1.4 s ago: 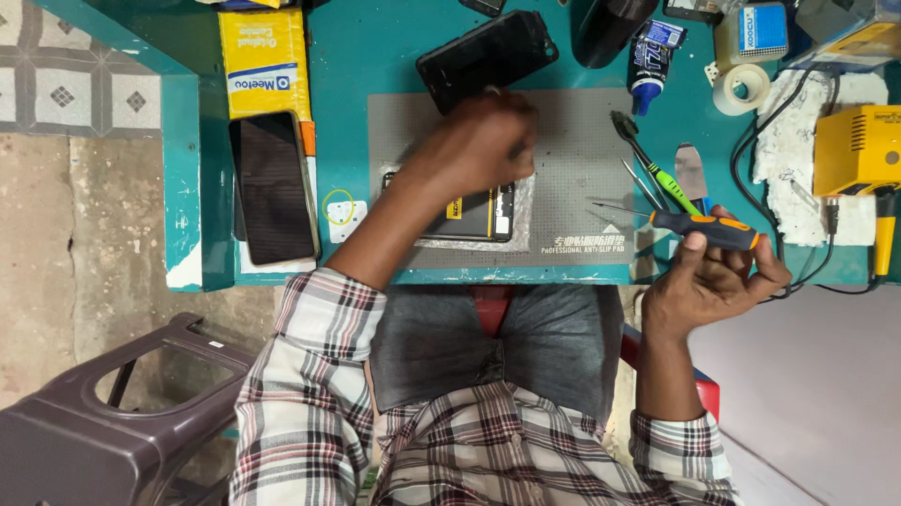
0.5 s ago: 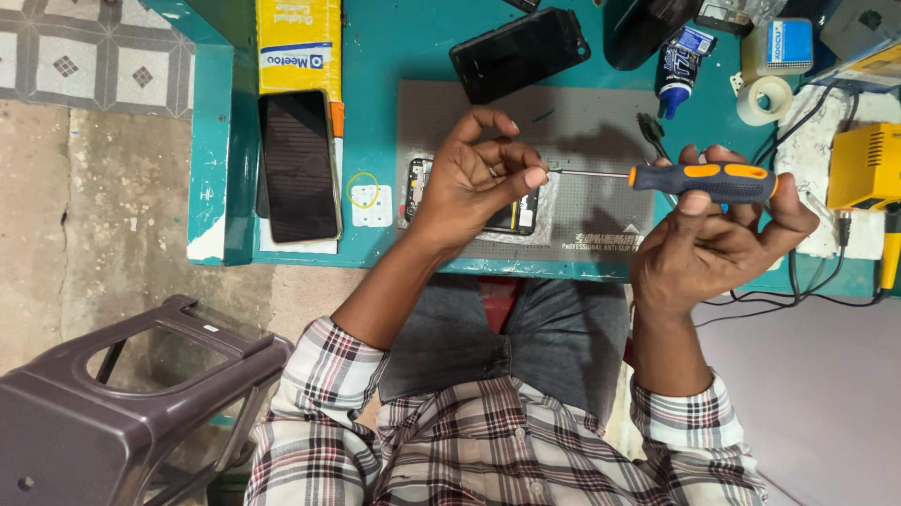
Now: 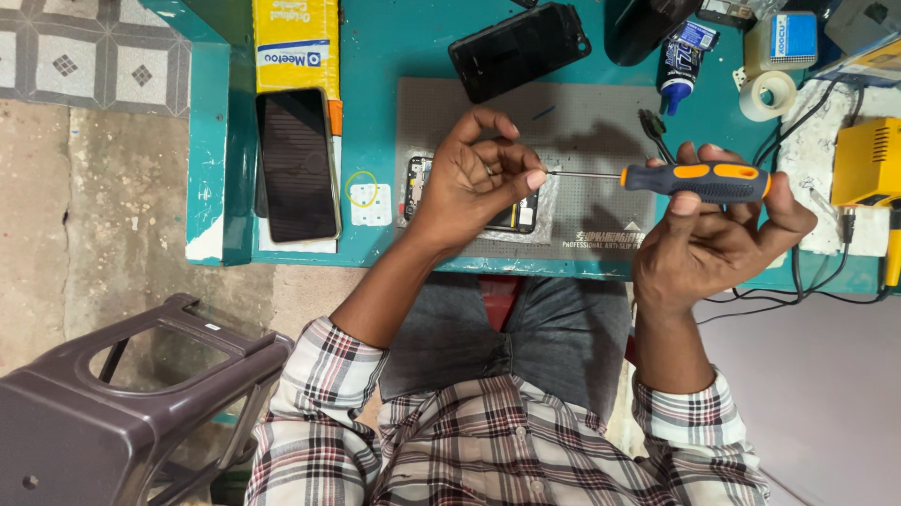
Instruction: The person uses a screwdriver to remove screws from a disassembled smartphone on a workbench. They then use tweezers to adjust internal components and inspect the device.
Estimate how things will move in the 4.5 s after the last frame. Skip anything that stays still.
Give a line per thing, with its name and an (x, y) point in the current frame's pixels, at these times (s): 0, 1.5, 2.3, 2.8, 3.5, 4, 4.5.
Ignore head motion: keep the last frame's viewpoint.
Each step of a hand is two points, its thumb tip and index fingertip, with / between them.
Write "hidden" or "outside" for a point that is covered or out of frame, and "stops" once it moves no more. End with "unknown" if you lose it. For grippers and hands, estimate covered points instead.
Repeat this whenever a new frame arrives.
grey and orange screwdriver: (676, 180) (579, 194) (574, 188) (574, 170) (566, 189) (575, 186) (578, 191)
left hand: (537, 177)/(516, 135) (524, 213)/(530, 166) (521, 210)/(526, 166) (533, 222)/(527, 146) (531, 229)/(522, 138) (534, 231)/(524, 175) (536, 232)/(522, 175)
right hand: (685, 193)/(779, 179) (555, 207)/(603, 182) (548, 206)/(598, 169) (565, 193)/(603, 156) (561, 215)/(593, 181) (547, 206)/(599, 167) (554, 206)/(608, 175)

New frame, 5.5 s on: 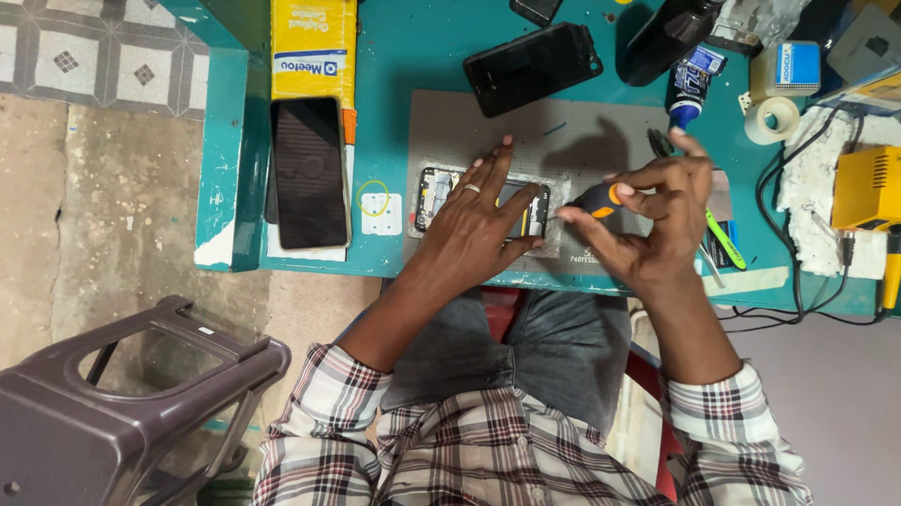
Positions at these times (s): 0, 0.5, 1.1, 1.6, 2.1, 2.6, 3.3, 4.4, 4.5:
grey and orange screwdriver: (591, 202) (589, 204) (590, 204) (589, 202) (585, 194) (737, 224) (694, 245) (699, 230) (684, 221)
left hand: (541, 246)/(534, 188) (543, 245)/(535, 185) (544, 247)/(535, 187) (543, 246)/(534, 188) (543, 245)/(536, 189) (541, 214)/(536, 177) (558, 177)/(551, 175) (524, 180)/(498, 164) (519, 190)/(492, 169)
right hand: (557, 212)/(621, 191) (560, 220)/(620, 197) (557, 216)/(618, 196) (564, 213)/(617, 194) (574, 204)/(614, 182) (771, 231)/(809, 235) (722, 257)/(762, 264) (725, 249)/(800, 247) (707, 244)/(790, 234)

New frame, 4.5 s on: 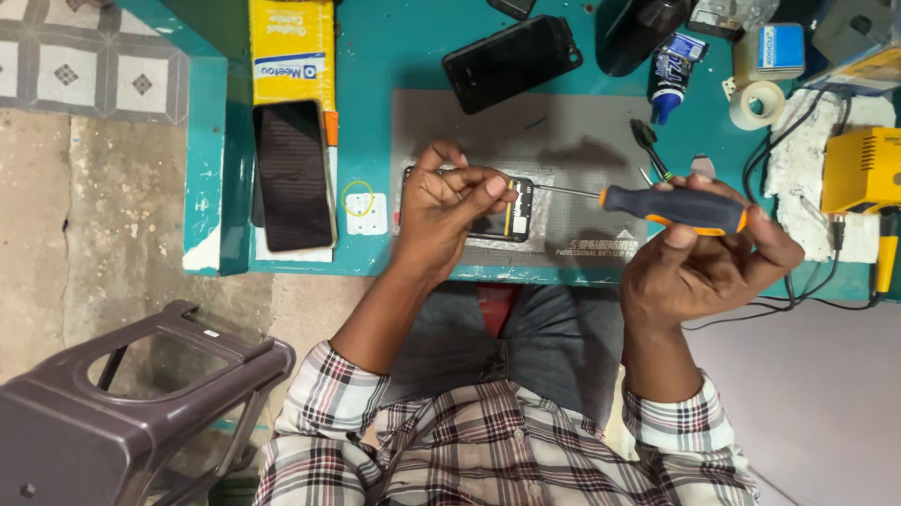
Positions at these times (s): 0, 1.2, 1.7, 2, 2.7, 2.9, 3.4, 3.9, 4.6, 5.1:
grey and orange screwdriver: (655, 204) (630, 165) (608, 147) (565, 163) (547, 173) (547, 172) (547, 164) (548, 151) stops
left hand: (495, 181)/(467, 161) (503, 197)/(467, 168) (515, 195)/(485, 160) (511, 193)/(509, 136) (502, 191)/(504, 135) (504, 191)/(505, 134) (510, 195)/(499, 133) (508, 196)/(496, 146) (509, 194)/(502, 179) (508, 198)/(509, 182)
right hand: (677, 226)/(762, 213) (601, 182)/(710, 138) (581, 161)/(677, 123) (538, 182)/(603, 149) (524, 185)/(570, 155) (524, 185)/(570, 155) (525, 187)/(564, 143) (535, 175)/(578, 136) (533, 167)/(583, 127) (530, 168)/(579, 135)

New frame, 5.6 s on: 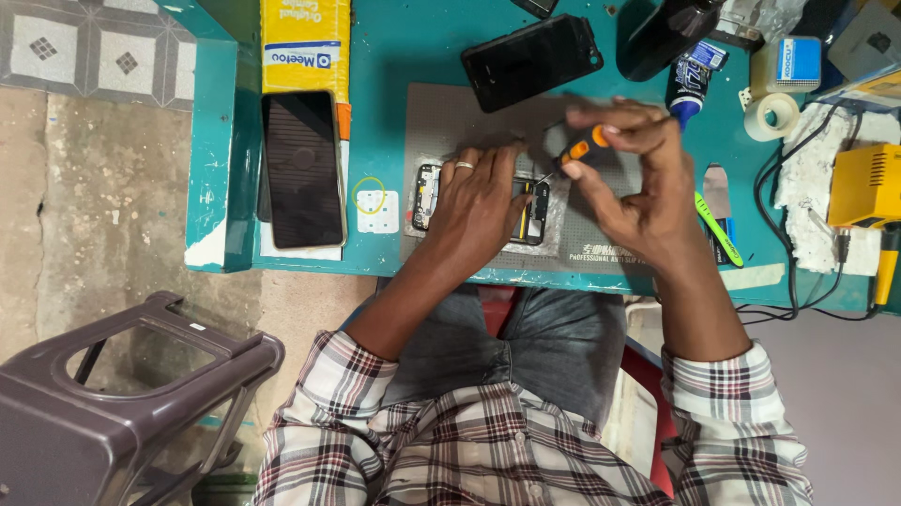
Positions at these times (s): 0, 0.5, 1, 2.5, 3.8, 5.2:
left hand: (528, 198)/(519, 144) (526, 199)/(518, 142) (522, 197)/(525, 165) (524, 201)/(528, 179) stops
right hand: (564, 171)/(617, 139) (559, 165)/(610, 135) (551, 167)/(600, 134) (554, 176)/(603, 149) (554, 177)/(607, 159) (564, 170)/(606, 163)

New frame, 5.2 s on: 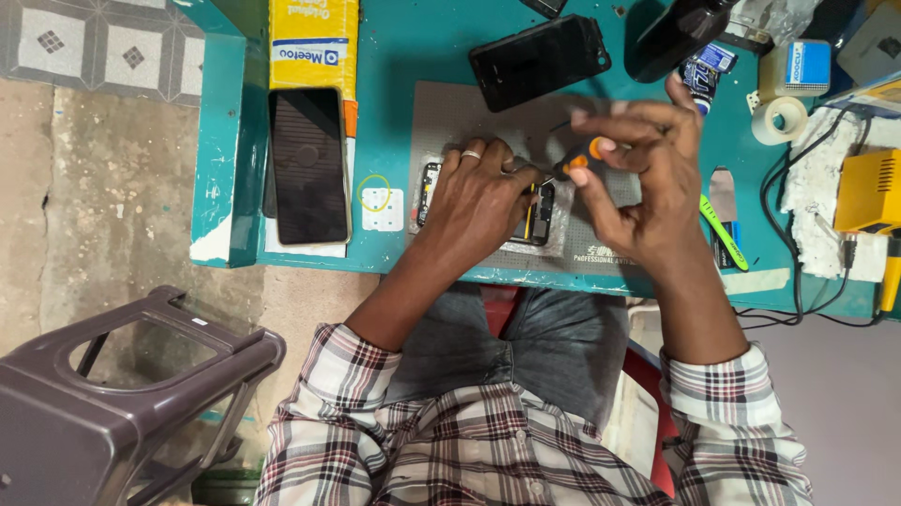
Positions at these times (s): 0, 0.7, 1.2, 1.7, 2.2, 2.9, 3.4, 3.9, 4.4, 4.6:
grey and orange screwdriver: (577, 162) (591, 167) (731, 198) (702, 240) (696, 242) (690, 237) (688, 238) (693, 238) (645, 256) (637, 264)
left hand: (532, 200)/(533, 180) (533, 201)/(526, 156) (537, 200)/(523, 165) (533, 196)/(540, 171) (518, 191)/(535, 174) (583, 158)/(578, 148) (589, 142)/(585, 137) (530, 184)/(507, 149) (515, 263)/(488, 221) (515, 270)/(491, 225)
right hand: (571, 168)/(614, 162) (570, 177)/(628, 154) (752, 209)/(804, 216) (731, 249)/(770, 259) (720, 251)/(764, 264) (712, 247)/(758, 261) (706, 245)/(751, 258) (718, 246)/(769, 258) (665, 271)/(735, 254) (653, 282)/(723, 260)

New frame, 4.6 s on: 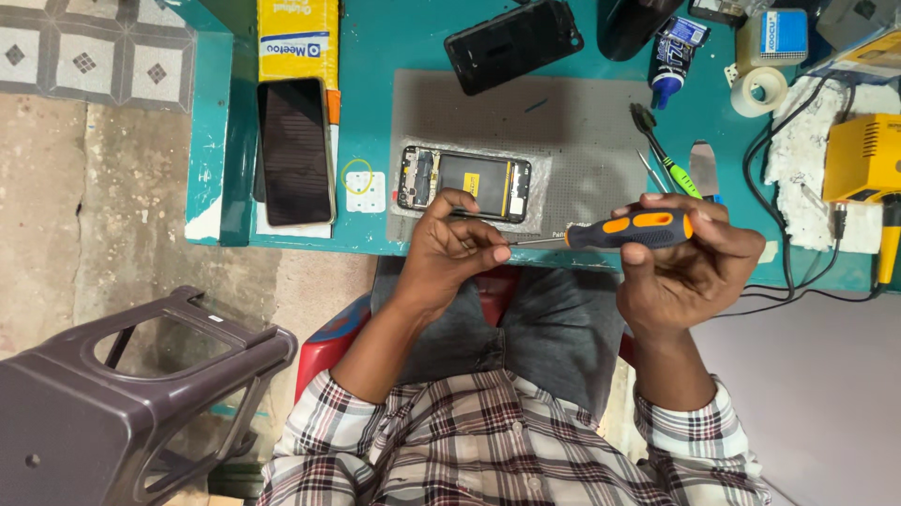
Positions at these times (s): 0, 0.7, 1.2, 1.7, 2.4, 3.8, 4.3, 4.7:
grey and orange screwdriver: (614, 232) (598, 213) (567, 188) (555, 194) (555, 209) (555, 218) (560, 211) (557, 203)
left hand: (503, 250)/(478, 208) (524, 241)/(496, 206) (506, 223)/(497, 188) (507, 226)/(501, 190) (506, 224)/(498, 191) (496, 250)/(512, 199) (502, 244)/(511, 197) (503, 244)/(513, 199)
right hand: (630, 248)/(699, 223) (578, 234)/(648, 191) (553, 205)/(591, 168) (541, 212)/(571, 176) (541, 227)/(573, 201) (532, 239)/(570, 201) (537, 225)/(579, 194) (545, 220)/(578, 192)

